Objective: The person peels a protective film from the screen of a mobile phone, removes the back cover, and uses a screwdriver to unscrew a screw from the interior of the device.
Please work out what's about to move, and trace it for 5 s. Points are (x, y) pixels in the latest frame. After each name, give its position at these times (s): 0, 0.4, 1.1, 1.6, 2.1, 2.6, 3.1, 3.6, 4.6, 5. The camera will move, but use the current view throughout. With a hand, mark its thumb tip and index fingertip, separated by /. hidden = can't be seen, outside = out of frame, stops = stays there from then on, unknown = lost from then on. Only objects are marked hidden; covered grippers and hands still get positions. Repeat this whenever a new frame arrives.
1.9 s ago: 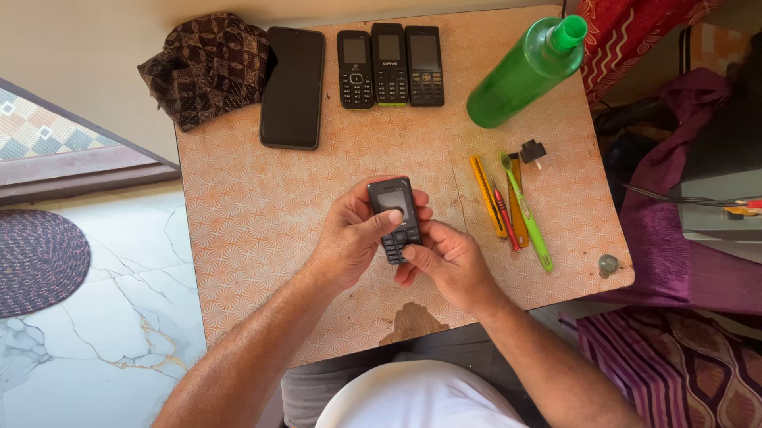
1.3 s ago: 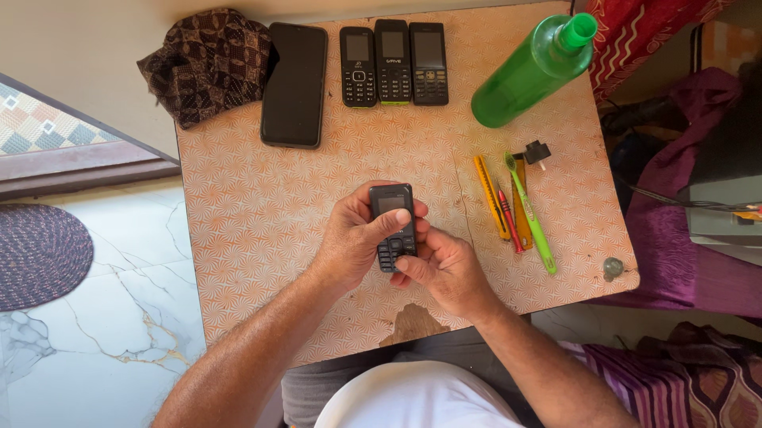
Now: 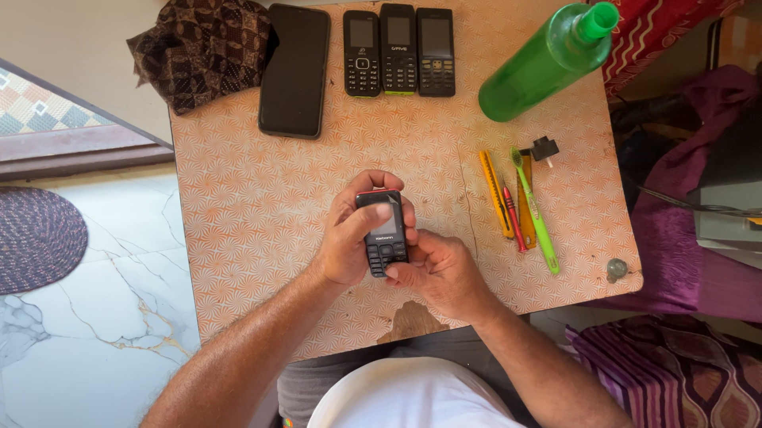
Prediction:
black keypad phone with red trim: (383, 233) (385, 233) (389, 234) (397, 237) (390, 240) (394, 245) (397, 243) (395, 243) (396, 234) (398, 229)
left hand: (384, 208)/(396, 187) (375, 211)/(402, 184) (363, 184)/(422, 193) (369, 186)/(414, 200) (350, 177)/(423, 205) (375, 193)/(423, 215) (380, 193)/(424, 216) (376, 191)/(426, 213) (371, 193)/(419, 198) (381, 198)/(424, 194)
right hand: (394, 270)/(387, 253) (396, 267)/(392, 252) (394, 290)/(391, 246) (409, 239)/(437, 187) (445, 192)/(428, 189) (415, 228)/(416, 200) (410, 219)/(411, 203) (456, 185)/(422, 200) (415, 211)/(425, 192) (423, 199)/(430, 197)

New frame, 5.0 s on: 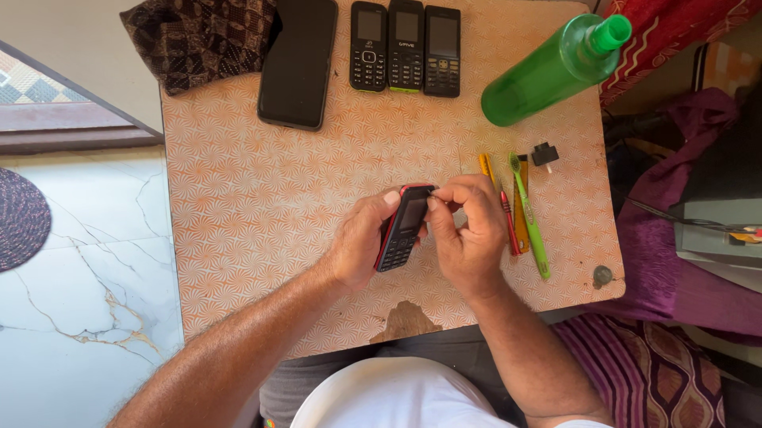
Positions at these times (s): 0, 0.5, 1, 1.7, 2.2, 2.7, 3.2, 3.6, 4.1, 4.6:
clear protective screen film: (413, 209) (409, 204) (405, 209) (400, 224) (397, 231) (411, 257) (498, 182) (477, 182) (503, 189) hidden
left hand: (389, 195)/(430, 193) (381, 190)/(412, 204) (378, 188)/(403, 206) (379, 184)/(416, 202) (377, 179)/(420, 207) (376, 178)/(418, 193) (364, 168)/(420, 189) (367, 171)/(421, 195) (373, 174)/(423, 200) (372, 172)/(431, 205)
right hand: (433, 198)/(440, 196) (419, 212)/(425, 207) (413, 226)/(423, 220) (410, 240)/(422, 235) (409, 247)/(421, 243) (440, 260)/(446, 253) (506, 204)/(512, 205) (481, 203)/(501, 192) (517, 199)/(520, 195) (673, 161)/(704, 152)

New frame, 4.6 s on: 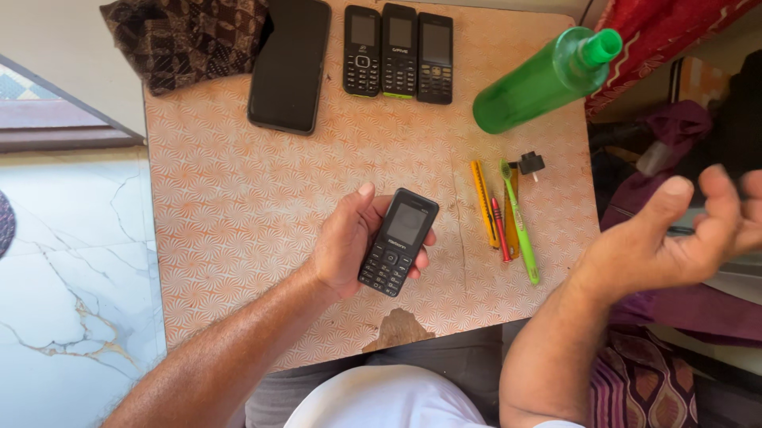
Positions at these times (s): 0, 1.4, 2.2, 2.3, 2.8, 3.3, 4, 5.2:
black keypad phone with red trim: (399, 241) (401, 253) (402, 255) (402, 255) (404, 255) (413, 238) (417, 219) (413, 229)
left hand: (366, 182)/(425, 215) (375, 185)/(437, 229) (380, 186)/(432, 231) (380, 187)/(431, 231) (383, 189)/(431, 232) (393, 198)/(430, 233) (403, 219)/(414, 218) (388, 213)/(396, 181)
right hand: (660, 178)/(689, 169) (458, 228)/(430, 204) (444, 247)/(423, 206) (443, 247)/(422, 204) (446, 247)/(424, 201) (449, 227)/(432, 185) (443, 225)/(446, 168) (416, 242)/(401, 188)

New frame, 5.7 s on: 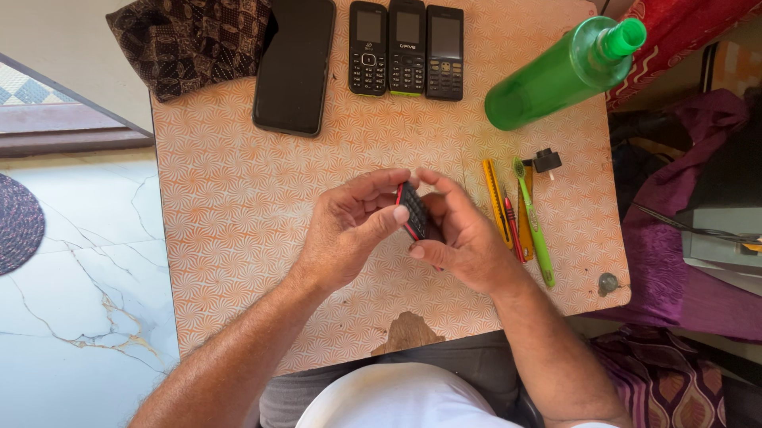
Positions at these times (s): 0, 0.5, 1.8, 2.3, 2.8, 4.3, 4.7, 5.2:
black keypad phone with red trim: (419, 221) (433, 199) (434, 211) (433, 223) (436, 220) (429, 199) (432, 187) (437, 190)
left hand: (404, 212)/(406, 175) (388, 193)/(395, 165) (399, 214)/(416, 161) (404, 232)/(426, 171) (409, 232)/(430, 174) (406, 208)/(408, 175) (411, 211)/(409, 183) (403, 211)/(409, 184)
right hand: (415, 251)/(419, 172) (433, 234)/(460, 178) (442, 242)/(466, 199) (434, 267)/(460, 208) (430, 266)/(457, 205) (455, 230)/(476, 179) (467, 194)/(494, 171) (417, 229)/(404, 210)

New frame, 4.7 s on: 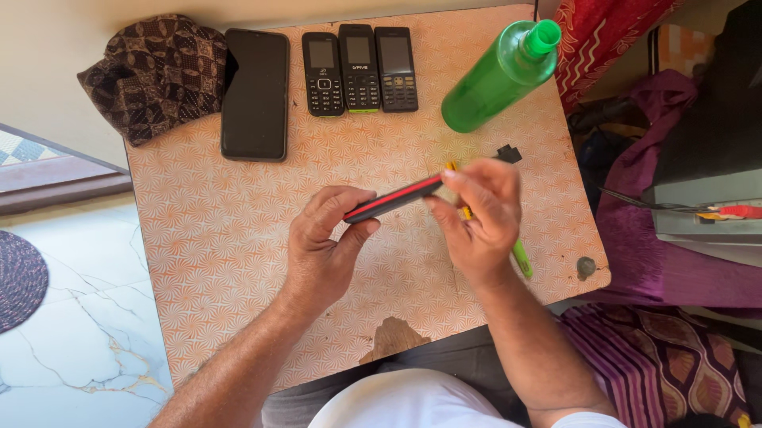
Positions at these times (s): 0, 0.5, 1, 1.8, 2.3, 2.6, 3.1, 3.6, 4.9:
black keypad phone with red trim: (394, 199) (400, 201) (394, 199) (395, 196) (397, 198) (396, 200) (377, 190) (389, 208) (398, 230)
left hand: (379, 223)/(372, 198) (372, 224)/(372, 199) (378, 224)/(366, 199) (371, 225)/(367, 197) (379, 224)/(371, 200) (373, 224)/(368, 200) (352, 207)/(344, 178) (367, 212)/(374, 201) (381, 221)/(397, 224)
right hand: (429, 202)/(447, 177) (386, 240)/(363, 223) (449, 186)/(444, 168) (385, 240)/(365, 223) (384, 245)/(359, 230) (394, 230)/(381, 207) (431, 197)/(432, 177) (421, 219)/(437, 208) (402, 252)/(397, 241)

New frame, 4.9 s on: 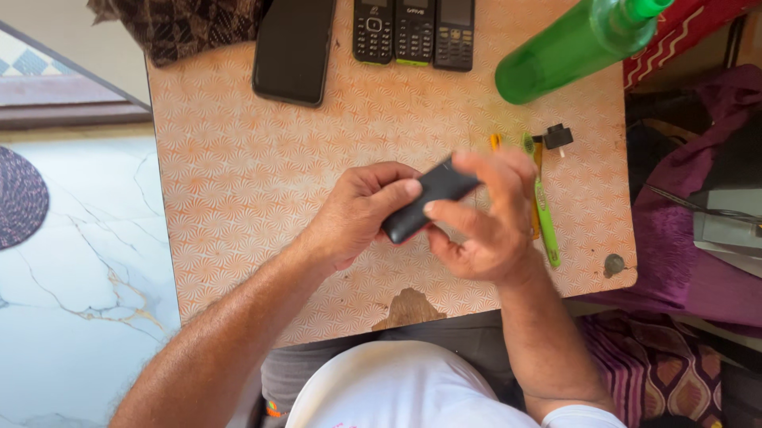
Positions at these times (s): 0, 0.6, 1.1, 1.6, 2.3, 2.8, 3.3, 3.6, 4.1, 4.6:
black keypad phone with red trim: (431, 197) (428, 201) (419, 190) (436, 196) (416, 182) (417, 186) stops
left hand: (412, 185)/(426, 191) (422, 234)/(431, 173) (427, 228)/(422, 166) (415, 206)/(423, 173) (396, 179)/(400, 146) (402, 189)/(404, 146) (392, 196)/(403, 153) (393, 197)/(402, 152) (390, 197)/(402, 152) (381, 199)/(401, 154)
right hand: (434, 221)/(438, 209) (414, 247)/(447, 215) (403, 243)/(437, 213) (462, 216)/(451, 176) (434, 216)/(422, 168) (430, 229)/(427, 176) (425, 235)/(426, 180) (424, 233)/(424, 178) (422, 234)/(422, 179) (415, 236)/(420, 172)

